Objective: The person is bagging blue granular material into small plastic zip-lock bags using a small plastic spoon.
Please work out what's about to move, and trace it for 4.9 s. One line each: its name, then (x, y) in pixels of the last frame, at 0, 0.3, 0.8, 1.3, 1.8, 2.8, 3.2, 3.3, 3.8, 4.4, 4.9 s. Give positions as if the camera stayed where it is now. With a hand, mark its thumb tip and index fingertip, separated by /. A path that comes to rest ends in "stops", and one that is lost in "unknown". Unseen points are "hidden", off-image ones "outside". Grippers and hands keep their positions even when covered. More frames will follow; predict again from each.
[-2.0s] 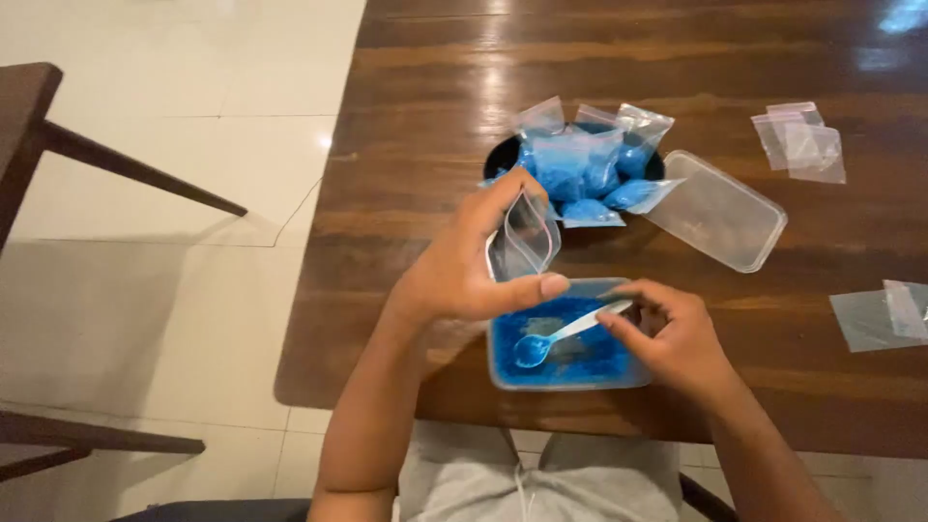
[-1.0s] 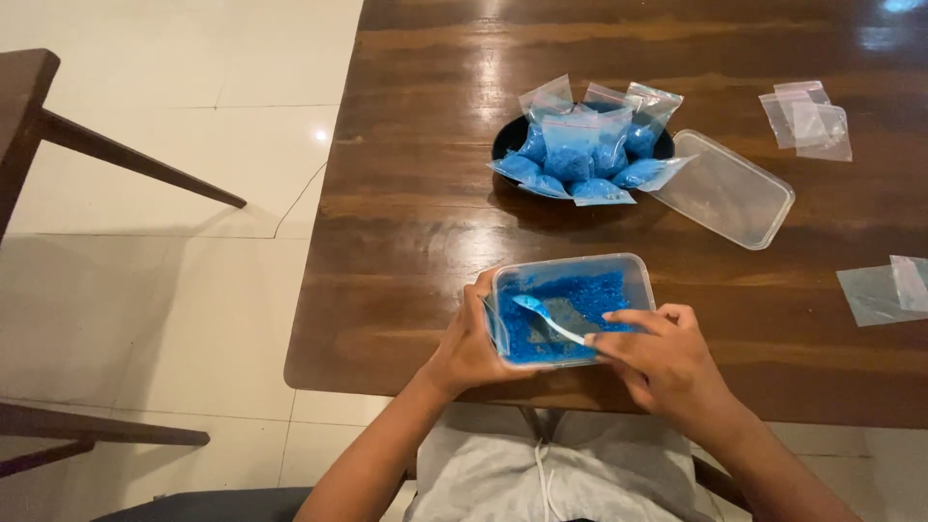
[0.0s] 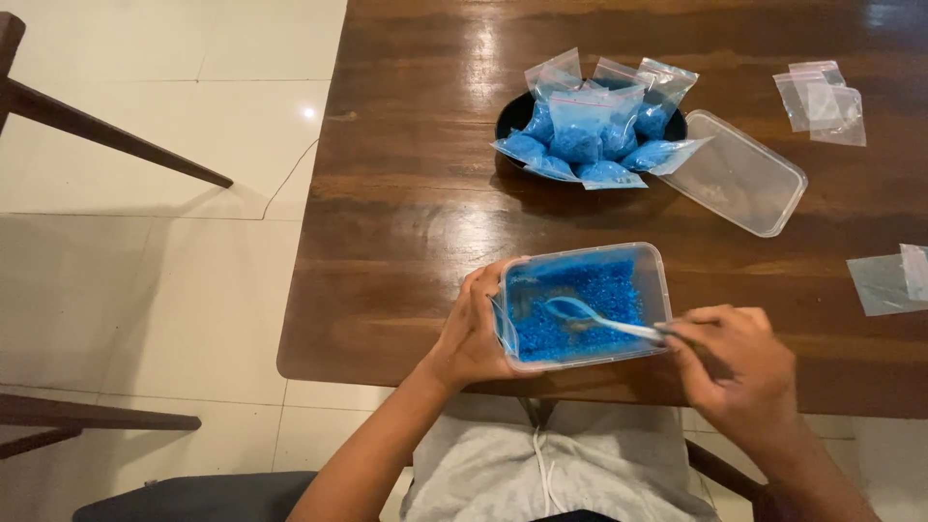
white plastic spoon: (612, 323) (609, 332) (583, 315) (596, 307) (638, 272) (644, 294) (618, 305) (632, 302) (610, 292) (625, 289) (680, 257)
small clear zip-lock bag: (503, 326) (504, 321) (483, 309) (476, 310) (525, 307) (583, 301) (574, 299) (577, 303) (574, 307) (578, 312) (505, 299)
left hand: (558, 364)/(512, 270) (555, 366)/(514, 265) (535, 345)/(483, 286) (510, 330)/(478, 286) (570, 339)/(521, 290) (627, 338)/(581, 290) (624, 339)/(581, 287) (627, 343)/(585, 296) (621, 334)/(580, 294) (620, 341)/(579, 299) (548, 326)/(504, 297)
right hand: (666, 344)/(664, 327) (647, 332)/(642, 317) (620, 304)/(619, 302) (642, 293)/(637, 291) (715, 264)/(703, 263) (655, 293)/(675, 276) (632, 297)/(620, 296) (647, 279)/(631, 292) (658, 256)/(617, 278) (666, 253)/(631, 269) (827, 260)/(758, 259)

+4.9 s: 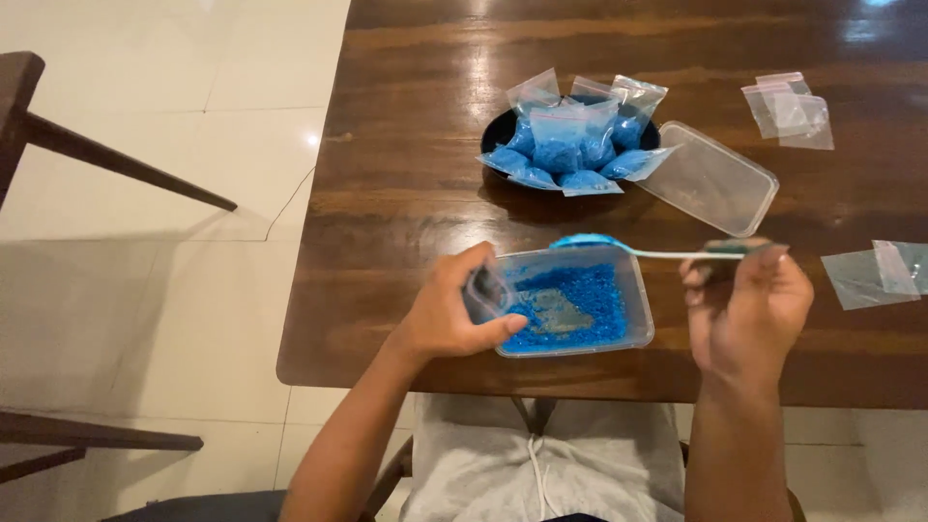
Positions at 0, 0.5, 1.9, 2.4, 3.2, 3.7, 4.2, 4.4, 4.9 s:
white plastic spoon: (650, 254) (589, 320) (584, 330) (607, 318) (694, 282) (628, 313) (633, 302) (621, 280) (601, 287)
small clear zip-lock bag: (486, 296) (466, 319) (497, 344) (460, 328) (552, 302) (566, 306) (554, 339) (544, 345) (530, 354)
left hand: (525, 319)/(485, 294) (499, 340)/(474, 303) (543, 399)/(499, 306) (488, 349)/(465, 313) (596, 330)/(549, 286) (610, 335)/(567, 295) (580, 358)/(587, 332) (558, 355)/(579, 341) (546, 358)/(575, 344)
right hand: (777, 249)/(722, 253) (614, 337)/(606, 325) (613, 306)/(606, 333) (656, 288)/(643, 328) (795, 259)/(759, 287) (664, 300)/(644, 292) (677, 284)/(645, 290) (682, 237)/(642, 244) (643, 235)/(608, 257)

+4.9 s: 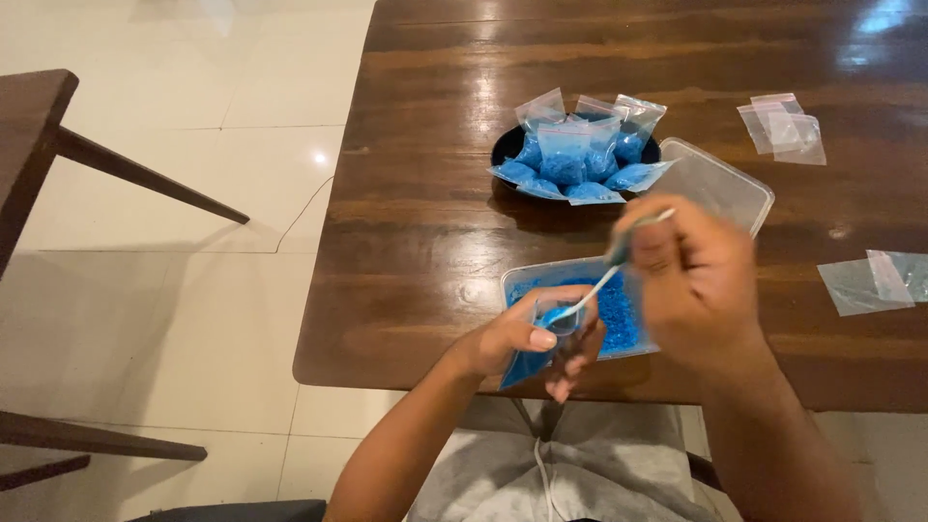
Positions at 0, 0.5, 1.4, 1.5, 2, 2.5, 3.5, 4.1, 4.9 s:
white plastic spoon: (605, 278) (617, 280) (578, 349) (585, 340) (576, 365) (675, 359) (585, 365) (619, 357) (589, 353)
small clear zip-lock bag: (539, 342) (537, 331) (496, 330) (499, 338) (498, 342) (502, 350) stops
clear plastic tub of blue granules: (583, 310) (583, 310) (580, 312) (581, 314) (583, 320) (588, 328) stops
left hand: (555, 342)/(581, 335) (560, 339)/(572, 331) (538, 390)/(501, 279) (542, 383)/(504, 286) (546, 376)/(516, 283) (548, 374)/(521, 295) stops
right hand: (642, 228)/(612, 253) (707, 197)/(666, 222) (607, 359)/(598, 361) (620, 350)/(606, 355) (619, 388)/(600, 387) (740, 351)/(722, 363) (627, 364)/(609, 382) (657, 351)/(645, 373) (639, 344)/(622, 352)

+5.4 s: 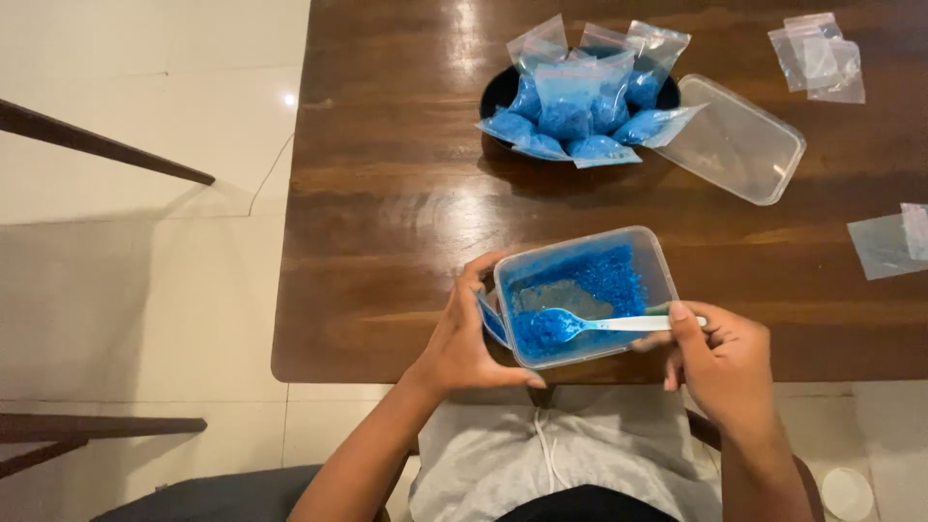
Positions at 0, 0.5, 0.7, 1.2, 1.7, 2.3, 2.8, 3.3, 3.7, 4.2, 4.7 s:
white plastic spoon: (615, 325) (632, 307) (659, 291) (677, 298) (647, 317) (592, 319) (587, 321) (573, 326) (604, 312) (672, 253) (629, 301)
small clear zip-lock bag: (492, 320) (458, 312) (511, 312) (558, 306) (562, 325) (541, 382) (526, 377) (523, 372) (540, 348) (468, 317) (475, 317)
left hand: (542, 387)/(495, 258) (496, 338)/(476, 291) (557, 341)/(514, 297) (606, 335)/(559, 277) (603, 361)/(578, 312) (552, 354)/(592, 353) (529, 339)/(573, 362) (529, 341)/(567, 354) (563, 350)/(603, 323) (502, 343)/(485, 312) (510, 360)/(473, 295)
right hand: (677, 302)/(647, 326) (707, 287)/(671, 305) (751, 273)/(712, 288) (765, 277)/(726, 313) (697, 288)/(677, 322) (606, 212)/(599, 277) (605, 234)/(586, 271) (604, 270)/(565, 285) (651, 255)/(600, 272) (789, 188)/(737, 212) (688, 284)/(655, 289)

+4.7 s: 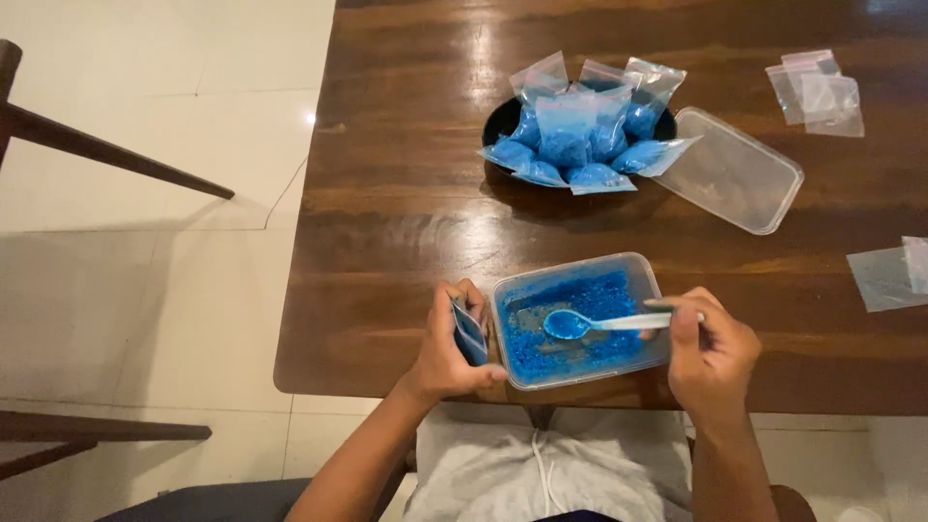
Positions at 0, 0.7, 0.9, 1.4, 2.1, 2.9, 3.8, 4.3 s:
white plastic spoon: (621, 323) (593, 361) (572, 345) (576, 378) (617, 368) (611, 347) (682, 312) (651, 342)
small clear zip-lock bag: (468, 334) (495, 346) (493, 348) (494, 356) (500, 370) (466, 325) (540, 325) (568, 316)
clear plastic tub of blue granules: (579, 320) (583, 325) (582, 324) (587, 332) (589, 342) (586, 322) stops
left hand: (500, 377)/(469, 312) (552, 389)/(517, 292) (550, 386)/(524, 292) (549, 386)/(524, 298) (549, 396)/(529, 315) (494, 405)/(477, 270) (584, 364)/(542, 293) (612, 352)/(557, 295)
right hand: (678, 309)/(647, 312) (648, 381)/(626, 372) (624, 370)/(597, 357) (635, 419)/(603, 400) (667, 362)/(651, 373) (674, 334)/(652, 340) (778, 303)/(749, 309) (717, 341)/(678, 354)

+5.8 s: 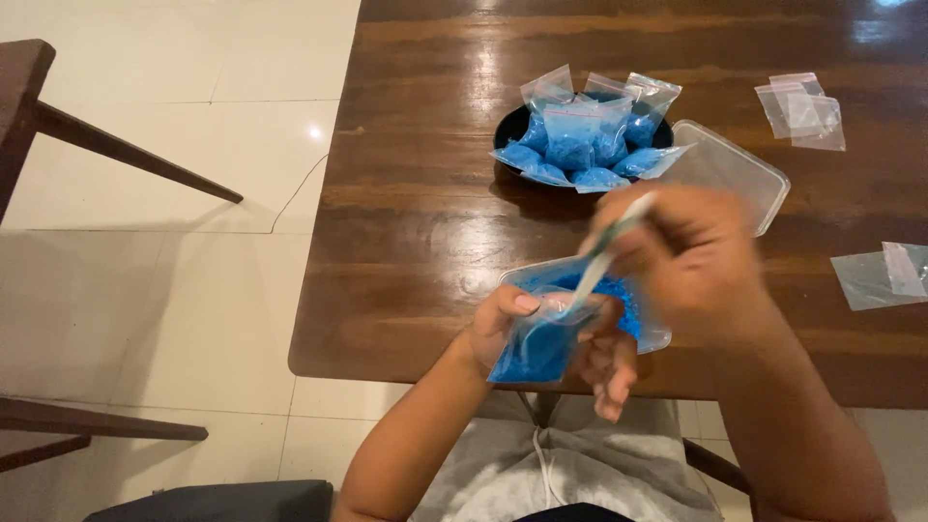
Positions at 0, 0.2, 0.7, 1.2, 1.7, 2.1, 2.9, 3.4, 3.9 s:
white plastic spoon: (592, 276) (607, 263) (652, 253) (562, 338) (599, 366) (594, 376) (638, 342) (575, 379) (605, 377)
small clear zip-lock bag: (538, 344) (540, 344) (459, 310) (497, 335) (499, 348) (502, 355) stops
clear plastic tub of blue granules: (590, 307) (590, 307) (590, 307) (578, 312) (582, 316) (584, 322) stops
left hand: (537, 310)/(577, 343) (543, 314)/(583, 344) (472, 313)/(480, 293) (545, 393)/(504, 289) (557, 372)/(527, 282) (554, 378)/(526, 292) (555, 380)/(529, 307) stops
right hand: (617, 235)/(591, 248) (647, 214)/(612, 234) (704, 200)/(687, 208) (598, 363)/(581, 356) (646, 384)/(634, 380) (638, 381)/(626, 374) (669, 338)/(659, 345) (626, 392)/(597, 399) (654, 403)/(638, 388)

